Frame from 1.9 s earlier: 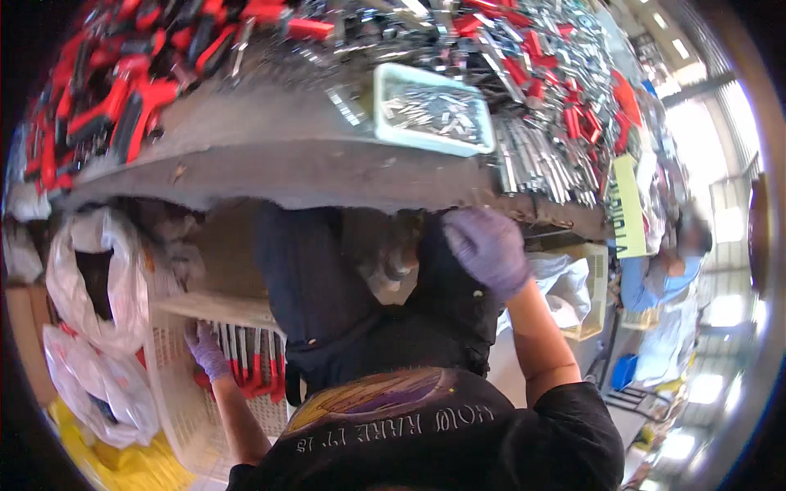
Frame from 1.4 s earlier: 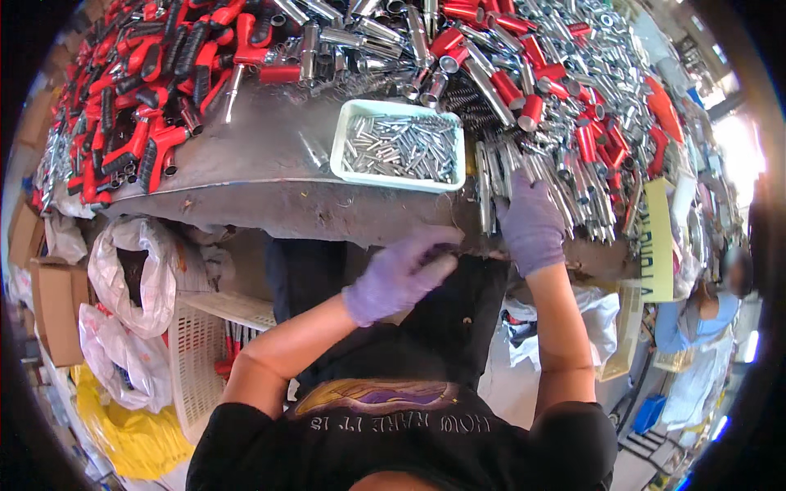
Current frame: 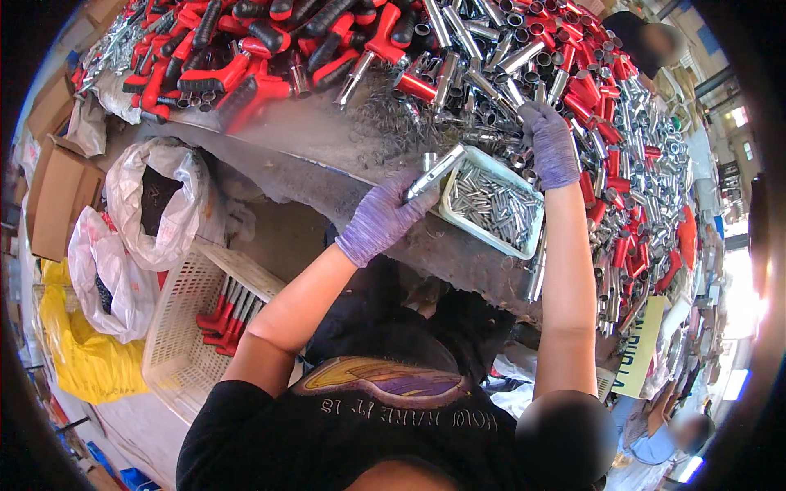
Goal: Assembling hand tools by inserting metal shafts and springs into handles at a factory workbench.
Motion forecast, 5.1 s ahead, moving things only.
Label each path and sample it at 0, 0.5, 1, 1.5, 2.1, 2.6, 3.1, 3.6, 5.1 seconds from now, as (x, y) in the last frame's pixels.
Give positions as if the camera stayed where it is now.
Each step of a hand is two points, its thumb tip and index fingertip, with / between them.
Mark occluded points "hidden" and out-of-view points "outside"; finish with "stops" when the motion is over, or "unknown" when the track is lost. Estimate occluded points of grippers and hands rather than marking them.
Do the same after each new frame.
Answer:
steel shaft: (436, 173) (434, 169) (433, 167) (432, 171) (356, 166) (335, 183) (426, 237) (433, 259) (440, 241)
chrome tube: (354, 79) (354, 79) (354, 79) (354, 79) (354, 79) (376, 54) (453, 208) (461, 225) (458, 219)
left hand: (435, 197)/(432, 182) (434, 194)/(429, 187) (434, 194)/(431, 180) (434, 198)/(429, 171) (341, 174)/(358, 170) (321, 190)/(332, 194) (410, 206)/(444, 217) (449, 256)/(461, 242) (454, 248)/(451, 223)
right hand: (518, 109)/(515, 108) (501, 126)/(494, 108) (541, 124)/(534, 104) (514, 127)/(504, 115) (370, 80)/(366, 74) (372, 27)/(393, 17) (469, 139)/(470, 144) (491, 186)/(486, 190) (464, 241)/(469, 230)

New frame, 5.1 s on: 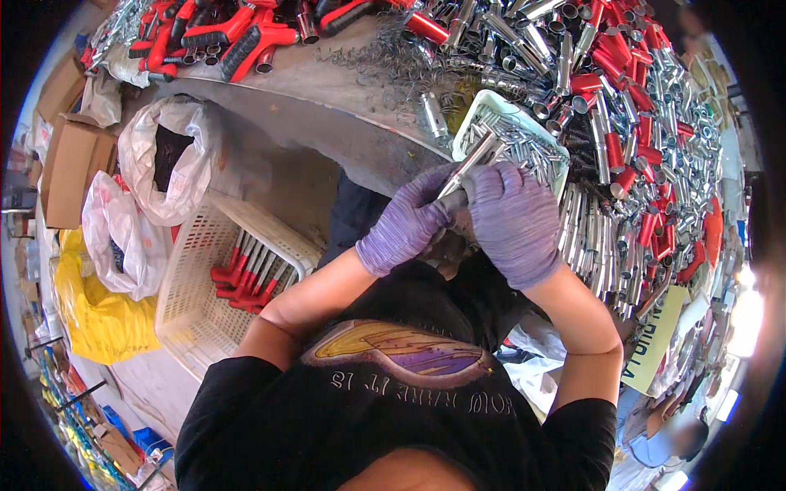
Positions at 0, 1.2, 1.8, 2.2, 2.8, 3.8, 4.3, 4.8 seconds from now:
chrome tube: (470, 164) (505, 231) (485, 229) (482, 225) (477, 223) (446, 155) stops
red metal sleeve: hidden (649, 155) (637, 185) (621, 163) (523, 208) (493, 149) (487, 136) (480, 137)
left hand: (464, 195)/(464, 170) (492, 261)/(501, 236) (478, 243)/(481, 235) (474, 237)/(482, 232) (511, 241)/(502, 213) (473, 183)/(473, 133) (476, 173)/(466, 122) (469, 173)/(463, 125)
right hand: (476, 189)/(482, 176) (631, 162)/(636, 154) (652, 182)/(645, 174) (642, 180)/(633, 169) (537, 212)/(553, 170) (545, 128)/(544, 108) outside outside

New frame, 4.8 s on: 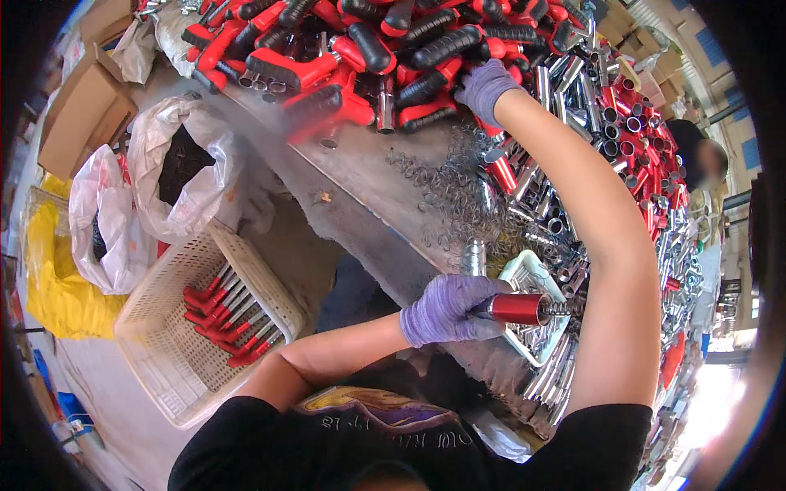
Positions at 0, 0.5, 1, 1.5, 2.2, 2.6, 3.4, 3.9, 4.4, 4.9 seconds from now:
chrome tube: (481, 308) (485, 309) (487, 325) (488, 321) (488, 328) (487, 333) (480, 340) (481, 337) (467, 355) (469, 354)
red metal sleeve: (518, 309) (523, 315) (523, 341) (523, 336) (525, 352) (524, 355) (510, 364) (512, 366) (496, 383) (498, 387)
coil spring: (559, 311) (565, 320) (551, 352) (554, 346) hidden hidden hidden hidden hidden hidden
red and black pistol-grip handle: (494, 71) (672, 243) (608, 384) (610, 394) (576, 383) (575, 380) (548, 399) (538, 405) (521, 417) (517, 424)
left hand: (497, 333)/(506, 290) (496, 334)/(508, 300) (491, 351)/(511, 311) (491, 351)/(511, 310) (488, 355)/(513, 321) (490, 360)/(507, 328) (473, 353)/(496, 335) (460, 346)/(484, 330) (462, 356)/(478, 342) (465, 355)/(482, 349)
right hand: (482, 105)/(463, 90) (667, 264)/(677, 204) (595, 401)/(626, 363) (591, 416)/(623, 382) (577, 393)/(577, 380) (561, 394)/(578, 359) (541, 399)/(545, 381) (530, 409)/(541, 398) (523, 426)/(537, 410) (499, 445)/(511, 419)

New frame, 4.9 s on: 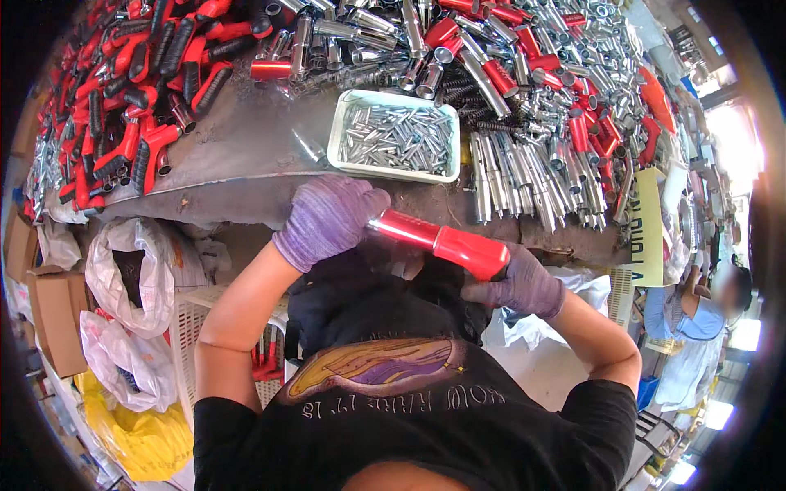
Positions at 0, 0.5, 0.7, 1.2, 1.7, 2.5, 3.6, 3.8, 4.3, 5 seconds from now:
chrome tube: (371, 221) (369, 166) (410, 179) (420, 185) (383, 216) (413, 200) (407, 223) (407, 226) (368, 276) (391, 286)
red metal sleeve: (408, 230) hidden hidden hidden hidden hidden hidden hidden (412, 293) hidden
red and black pistol-grip handle: (474, 254) (362, 263) (352, 269) (356, 266) (356, 265) (356, 264) hidden hidden (443, 308) (412, 297)
small chrome tip fitting: hidden hidden hidden (457, 148) (392, 194) (449, 172) hidden hidden hidden hidden
tapered chrome nozzle: hidden hidden hidden hidden hidden (517, 150) (440, 207) (440, 210) (317, 253) (376, 276)
left hand: (370, 224)/(378, 207) (387, 196)/(387, 186) (415, 215)/(410, 194) (430, 218)/(419, 194) (402, 236)/(393, 216) (423, 227)/(421, 199) (429, 238)/(427, 211) (427, 244)/(427, 218) (351, 253)/(351, 246) (400, 276)/(407, 281)
right hand: (468, 291)/(467, 254) (551, 135)/(548, 126) (547, 132)/(543, 122) (467, 137)/(460, 125) (611, 79)/(608, 71) (511, 159)/(503, 126) (461, 204)/(456, 177) (445, 215)/(447, 186) (445, 331)/(431, 284) (404, 308)/(400, 285)

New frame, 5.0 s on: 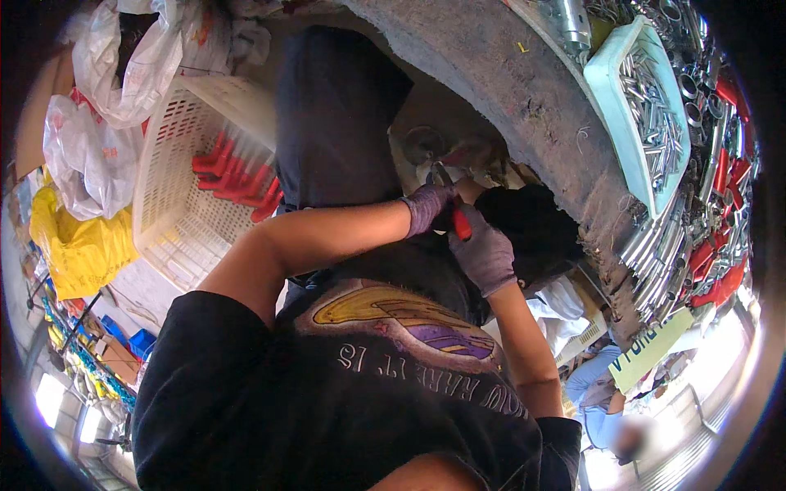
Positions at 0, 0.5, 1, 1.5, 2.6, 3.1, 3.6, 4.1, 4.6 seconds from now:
chrome tube: (447, 196) (449, 196) hidden hidden hidden (439, 130) (196, 179) hidden hidden
red metal sleeve: hidden hidden hidden hidden hidden (467, 184) (204, 203) hidden hidden
red and black pistol-grip handle: (462, 225) (463, 226) hidden hidden hidden (481, 282) (210, 224) (262, 206) hidden
tapered chrome nozzle: (438, 174) (439, 177) hidden hidden hidden (408, 83) (184, 152) hidden hidden
left hand: (460, 190)/(460, 198) (460, 191)/(461, 201) (505, 256)/(523, 230) (490, 237)/(492, 226) (463, 195)/(463, 180) (409, 51)/(420, 62) (218, 191)/(214, 181) (283, 211)/(283, 204) (227, 101)/(225, 83)
right hand: (452, 237)/(464, 208) (453, 236)/(464, 207) (446, 199)/(461, 183) (437, 209)/(445, 188) (467, 169)/(487, 161) (521, 228)/(486, 224) (426, 203)/(428, 174) (486, 241)/(491, 210) (699, 171)/(707, 173)

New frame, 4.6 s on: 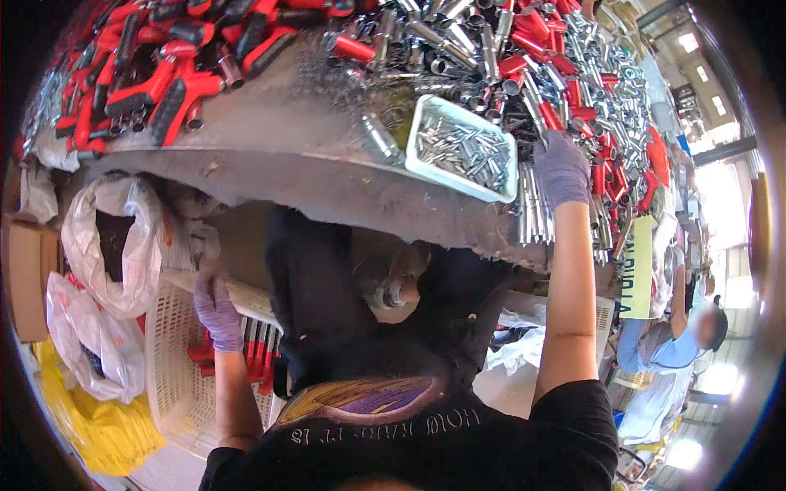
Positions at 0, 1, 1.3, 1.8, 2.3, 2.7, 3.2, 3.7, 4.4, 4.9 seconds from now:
steel shaft: hidden (538, 215) (440, 181) (403, 165) (392, 150) (411, 150) (415, 150) (461, 230) (455, 243) (417, 249)
chrome tube: hidden hidden hidden hidden hidden (490, 45) (511, 116) (486, 189) (472, 219) (436, 195)
left hand: (220, 279)/(214, 266) (509, 236)/(505, 213) (457, 207)/(450, 180) (400, 191)/(400, 175) (397, 168)/(389, 143) (397, 177)/(392, 151) (394, 172)/(399, 163) (461, 215)/(462, 221) (464, 238)/(471, 240) (425, 215)/(428, 233)
right hand: (536, 142)/(546, 135) (533, 205)/(550, 180) (462, 127)/(467, 103) (475, 83)/(477, 67) (420, 104)/(414, 92) (480, 57)/(497, 58) (537, 108)/(533, 85) (510, 125)/(498, 128) (485, 169)/(471, 177) (455, 151)/(439, 139)

